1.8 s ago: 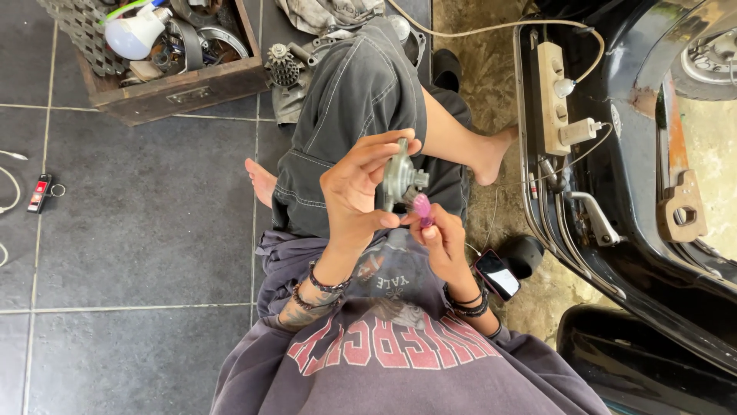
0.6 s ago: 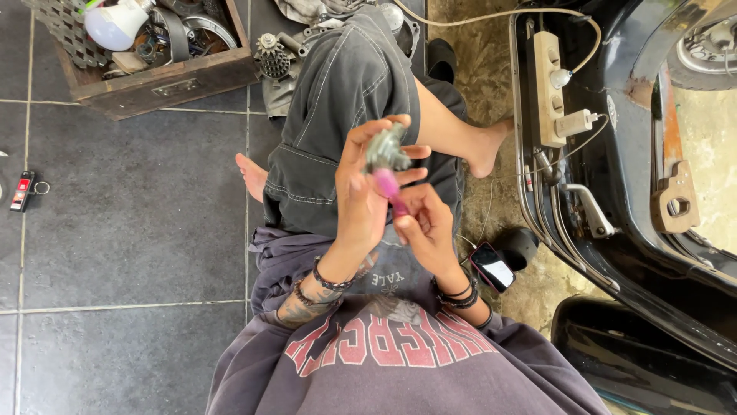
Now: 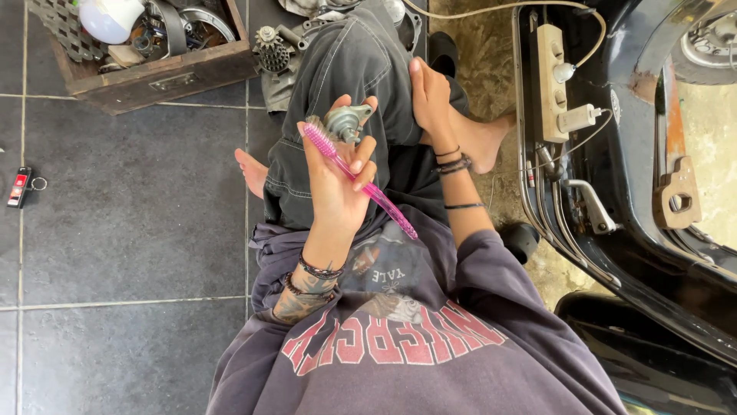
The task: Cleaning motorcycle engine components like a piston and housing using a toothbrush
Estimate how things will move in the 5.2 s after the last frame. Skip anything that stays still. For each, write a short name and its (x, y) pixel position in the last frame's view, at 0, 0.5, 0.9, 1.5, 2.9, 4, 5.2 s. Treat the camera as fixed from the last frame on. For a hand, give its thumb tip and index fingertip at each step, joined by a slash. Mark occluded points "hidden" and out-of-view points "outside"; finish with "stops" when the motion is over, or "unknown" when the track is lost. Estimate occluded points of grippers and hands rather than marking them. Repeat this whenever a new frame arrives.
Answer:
pink toothbrush: (362, 181) (366, 180) (370, 177) (434, 155) (520, 58) (518, 56) (520, 72)
small round metal housing: (346, 122) (353, 120) (358, 116) (386, 116) (302, 52) (268, 100) hidden
left hand: (303, 123)/(347, 101) (305, 121)/(354, 96) (310, 116)/(359, 93) (347, 109)/(392, 90) (314, 58)/(304, 41) (278, 112)/(263, 91) (301, 114)/(306, 82)
right hand: (415, 61)/(420, 85) (473, 141)/(477, 121) (474, 154)/(488, 135) (423, 183)/(415, 161) (496, 72)/(489, 74) (491, 69)/(487, 77) (498, 86)/(493, 86)

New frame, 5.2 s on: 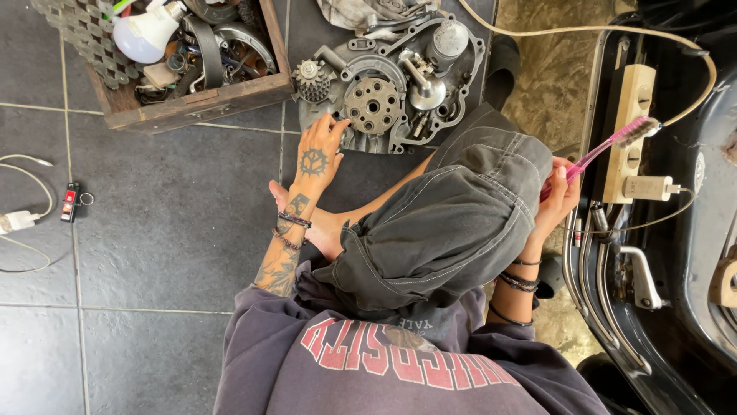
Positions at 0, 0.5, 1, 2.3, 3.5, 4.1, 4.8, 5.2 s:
pink toothbrush: (593, 156) (591, 147) (578, 150) (457, 241) (430, 308) (464, 302) (459, 299) (445, 288)
metal piston: (447, 44) (452, 43) (467, 10) (420, 232) (404, 305) (428, 308) (413, 293) (407, 282)
left hand: (338, 156)/(345, 126) (440, 76)/(454, 24) (478, 31)/outside (399, 228)/(442, 174) (372, 298)/(425, 239) (401, 314)/(436, 224) (391, 308)/(431, 259) (384, 299)/(419, 248)
right hand: (563, 166)/(557, 162) (557, 165)/(546, 158) (553, 159)/(541, 153) (465, 252)/(446, 245) (437, 321)/(414, 310) (412, 328)/(447, 277) (464, 315)/(452, 303) (452, 301)/(434, 302)

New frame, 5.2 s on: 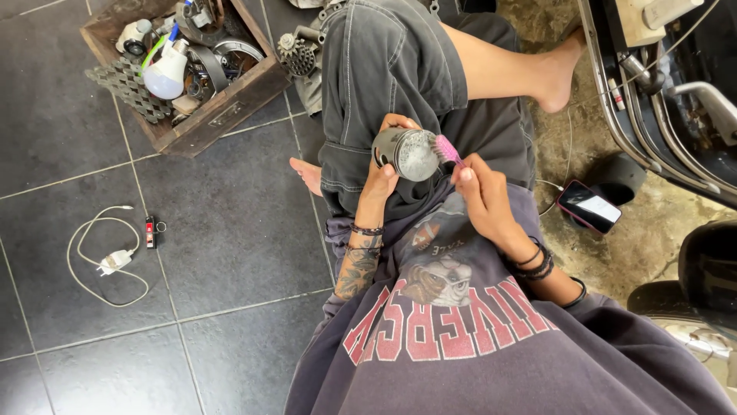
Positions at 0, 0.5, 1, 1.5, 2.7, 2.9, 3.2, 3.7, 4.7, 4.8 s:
pink toothbrush: (457, 161) (451, 165) (459, 165) (483, 142) (462, 168) (466, 146) (434, 150) (435, 139) (438, 161) (430, 174)
left hand: (389, 173)/(413, 125) (392, 174)/(414, 130) (390, 174)/(415, 132) (391, 171)/(418, 132) (380, 181)/(412, 142) (376, 177)/(405, 132) (380, 178)/(394, 120) stops
right hand: (467, 169)/(454, 183) (460, 169)/(455, 185) (455, 165)/(445, 160) (463, 143)/(464, 147) (424, 187)/(447, 178) (480, 143)/(478, 121) (452, 162)/(431, 146) (444, 150)/(427, 119) (444, 166)/(425, 143) (433, 178)/(414, 158)

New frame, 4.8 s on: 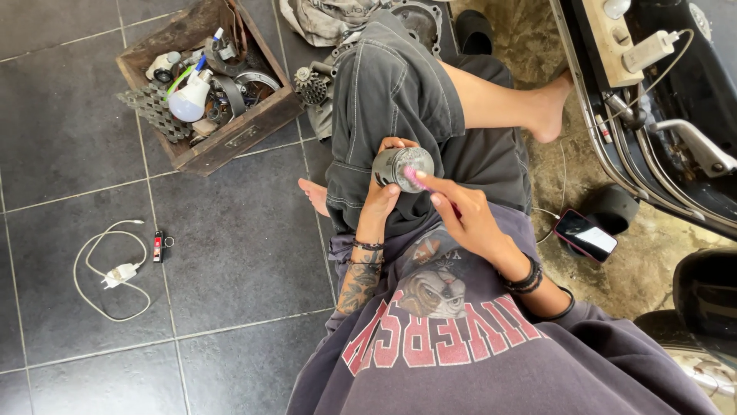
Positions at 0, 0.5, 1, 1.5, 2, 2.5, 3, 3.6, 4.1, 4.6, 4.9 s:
pink toothbrush: (432, 191) (449, 173) (435, 175) (435, 169) (452, 169) (451, 191) (462, 172) (444, 190) (458, 166) (449, 179) (441, 186)
left hand: (396, 193)/(400, 148) (402, 189)/(403, 147) (395, 190)/(398, 147) (410, 201)/(406, 155) (388, 194)/(398, 151) (381, 196)/(394, 152) (382, 196)/(396, 153) (382, 199)/(397, 156) (379, 193)/(396, 152) stops
right hand: (435, 195)/(418, 177) (452, 176)/(435, 156) (438, 178)/(420, 158) (442, 177)/(426, 159) (448, 174)/(444, 160) (433, 188)/(427, 180) (452, 170)/(445, 156) (431, 190)/(413, 176) (437, 177)/(432, 172) (441, 174)/(435, 161) (436, 183)/(426, 178)

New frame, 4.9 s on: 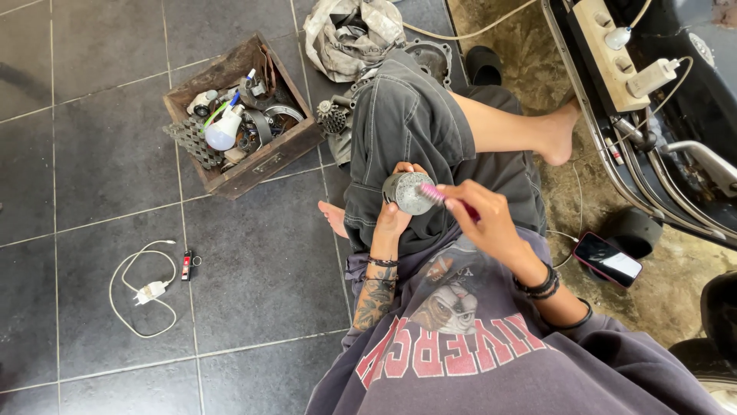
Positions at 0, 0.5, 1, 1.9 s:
left hand: (391, 211)/(411, 172) (394, 214)/(413, 174) (399, 214)/(416, 174) (410, 212)/(422, 179)

